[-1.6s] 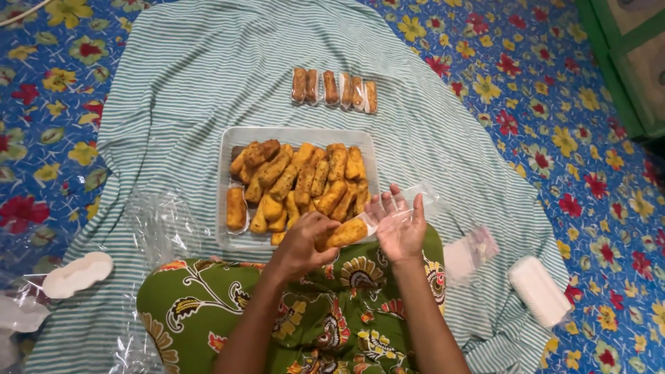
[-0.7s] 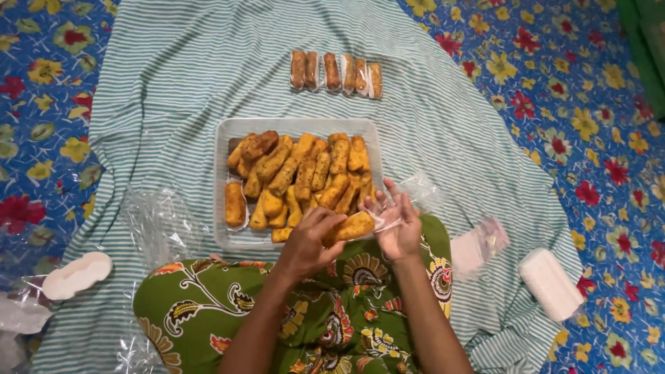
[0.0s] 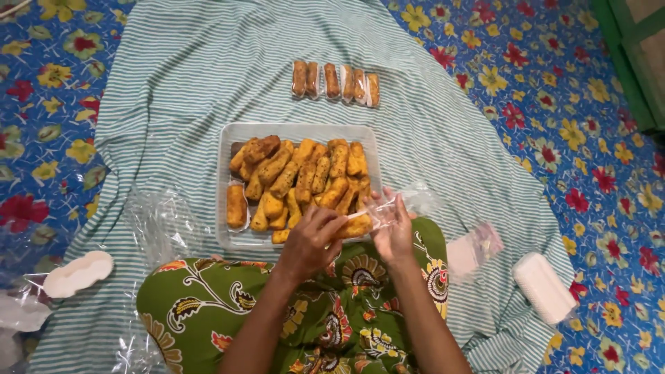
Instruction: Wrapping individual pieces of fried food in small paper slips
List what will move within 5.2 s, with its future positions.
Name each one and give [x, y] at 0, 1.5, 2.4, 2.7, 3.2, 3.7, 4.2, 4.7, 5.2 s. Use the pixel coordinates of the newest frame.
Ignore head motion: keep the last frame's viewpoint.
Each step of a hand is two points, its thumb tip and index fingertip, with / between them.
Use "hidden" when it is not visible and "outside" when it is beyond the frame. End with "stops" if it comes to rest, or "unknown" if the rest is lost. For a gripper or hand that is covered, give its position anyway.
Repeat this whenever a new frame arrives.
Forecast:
fried roll in white paper liner: [353, 225] [340, 220] [291, 177] [294, 177] [285, 177] stops
small clear plastic bag: [400, 206] [398, 203] [396, 210] [379, 210] [352, 209] [343, 203] [335, 198] [345, 198] [336, 201]
left hand: [339, 236]/[346, 220] [335, 236]/[332, 211] [294, 191]/[283, 175] [298, 193]/[285, 174] [297, 196]/[297, 184] [318, 201]/[320, 183] [318, 201]/[316, 188] [331, 197]/[333, 187] [325, 225]/[315, 194]
right hand: [400, 196]/[386, 189] [408, 192]/[382, 182] [396, 200]/[379, 194] [385, 199]/[367, 192] [357, 192]/[337, 190] [328, 175]/[311, 171] [311, 161]/[299, 148] [356, 179]/[331, 176] [349, 186]/[328, 179]

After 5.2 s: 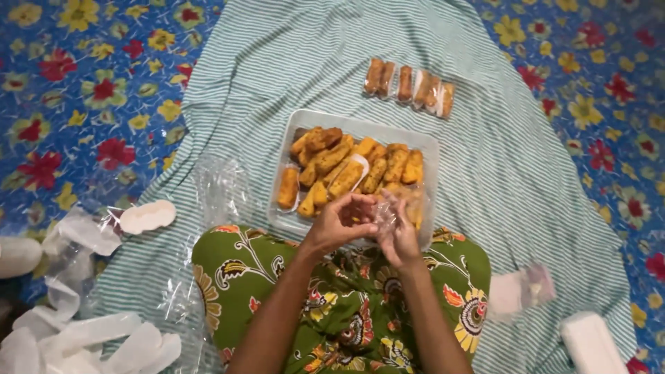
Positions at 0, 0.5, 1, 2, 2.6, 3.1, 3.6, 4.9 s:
small clear plastic bag: [391, 212] [379, 217] [381, 221] [391, 219] [397, 210] [393, 217] [393, 224] [393, 225]
left hand: [379, 233]/[373, 201] [364, 221]/[361, 204] [363, 229]/[357, 211] [364, 224]/[361, 218] [376, 224]/[364, 207] [376, 226]/[374, 222] [373, 232]/[378, 235] [369, 220]/[365, 210]
right hand: [405, 200]/[385, 189] [393, 205]/[373, 190] [390, 215]/[373, 199] [400, 210]/[389, 192] [412, 207]/[395, 192] [402, 208]/[388, 203] [421, 210]/[411, 206] [409, 211]/[399, 205]

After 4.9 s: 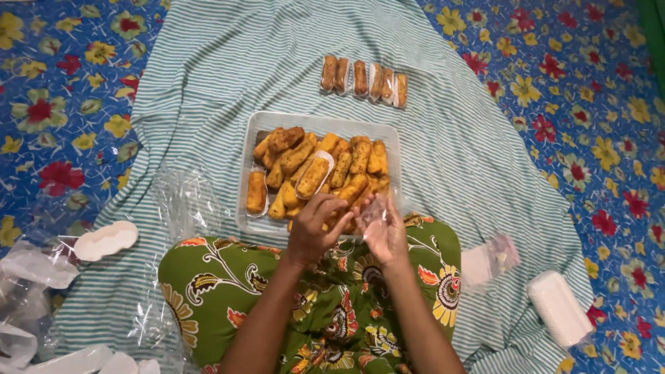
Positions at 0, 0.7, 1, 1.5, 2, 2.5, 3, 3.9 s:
fried roll in white paper liner: [313, 176] [313, 176] [314, 176] [315, 171] [314, 170] [347, 210] [363, 249] [365, 240]
small clear plastic bag: [375, 216] [379, 214] [393, 211] [402, 207] [402, 206] [416, 206] [415, 215] [406, 214]
left hand: [349, 214]/[345, 205] [364, 234]/[370, 229] [324, 188]/[309, 168] [323, 183]/[306, 169] [319, 183]/[308, 172] [354, 226]/[343, 206] [367, 265]/[361, 245] [364, 256]/[362, 235]
right hand: [390, 201]/[379, 195] [386, 201]/[375, 197] [398, 199]/[388, 193] [410, 197]/[399, 191] [408, 195]/[396, 189] [419, 195]/[408, 187] [416, 204]/[406, 193] [406, 210]/[388, 196]

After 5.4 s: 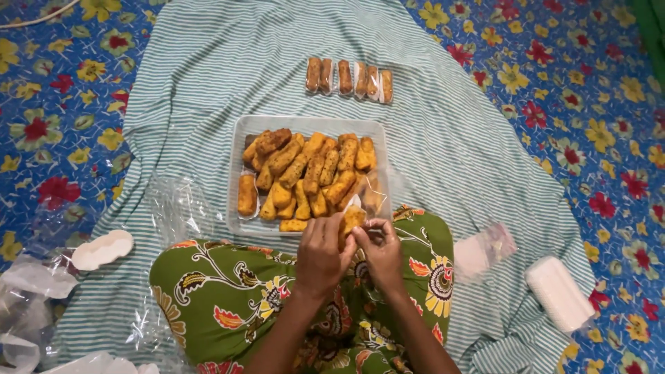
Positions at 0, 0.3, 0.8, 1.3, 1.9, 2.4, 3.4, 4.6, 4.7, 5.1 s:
fried roll in white paper liner: [351, 220] [346, 220] [346, 221] [346, 225] [369, 230] [367, 236] [381, 218] [381, 220] [381, 219] [375, 221]
small clear plastic bag: [371, 201] [366, 199] [372, 198] [380, 203] [399, 209] [401, 212] [393, 206] [398, 201] [398, 200] [390, 204]
left hand: [350, 235]/[343, 216] [346, 234]/[337, 214] [346, 235]/[337, 216] [348, 239]/[340, 217] [369, 244]/[365, 221] [356, 264]/[347, 232] [372, 247]/[360, 225] [371, 257]/[355, 225] [363, 255]/[354, 230] [361, 252]/[357, 243]
right hand: [351, 230]/[364, 225] [351, 232]/[358, 227] [352, 241]/[364, 225] [355, 247]/[365, 220] [390, 211]/[376, 196] [383, 212]/[378, 200] [374, 217]/[371, 206] [391, 195]/[388, 179] [394, 194]/[390, 178] [377, 204]/[377, 183]

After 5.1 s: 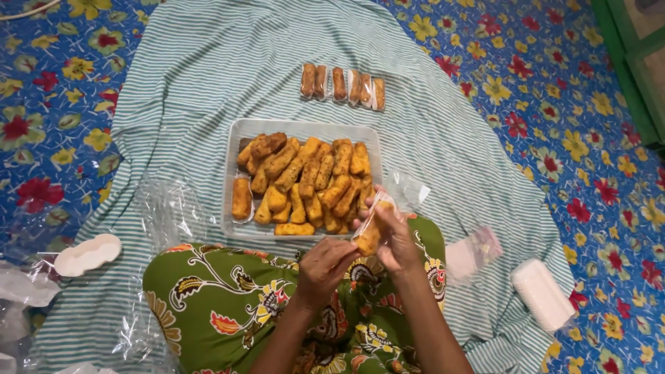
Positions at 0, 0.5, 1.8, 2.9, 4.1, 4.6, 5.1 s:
fried roll in white paper liner: [374, 225] [372, 220] [357, 215] [344, 244] [335, 238] [334, 244] [332, 243]
small clear plastic bag: [389, 209] [384, 208] [357, 217] [345, 246] [337, 239] [336, 245] [334, 244]
left hand: [360, 255]/[357, 246] [355, 247]/[353, 239] [333, 234]/[324, 240] [331, 216]/[335, 218] [321, 222]/[319, 225] [316, 228]/[309, 234] [315, 230]/[306, 235]
right hand: [376, 208]/[374, 188] [364, 215]/[370, 190] [330, 235]/[335, 221] [359, 280]/[338, 254] [354, 240]/[362, 247] stops

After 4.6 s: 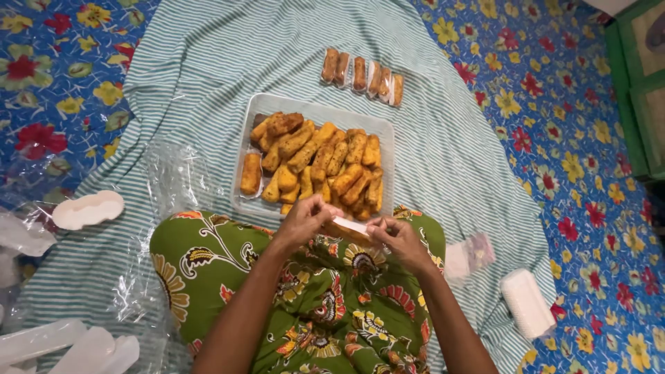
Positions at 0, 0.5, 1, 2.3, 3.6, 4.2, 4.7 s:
small clear plastic bag: [352, 232] [350, 231] [350, 229] [354, 227] [359, 237] [362, 237] [361, 242]
left hand: [334, 212]/[327, 218] [331, 215]/[322, 218] [325, 208]/[321, 206] [350, 238]/[351, 208] [346, 212]/[347, 209] [349, 225]/[352, 209] [350, 235]/[348, 218]
right hand: [368, 232]/[379, 244] [367, 230]/[379, 240] [365, 228]/[381, 239] [376, 223]/[380, 241] [346, 262]/[356, 221] [347, 261]/[353, 222] [349, 266]/[353, 227]

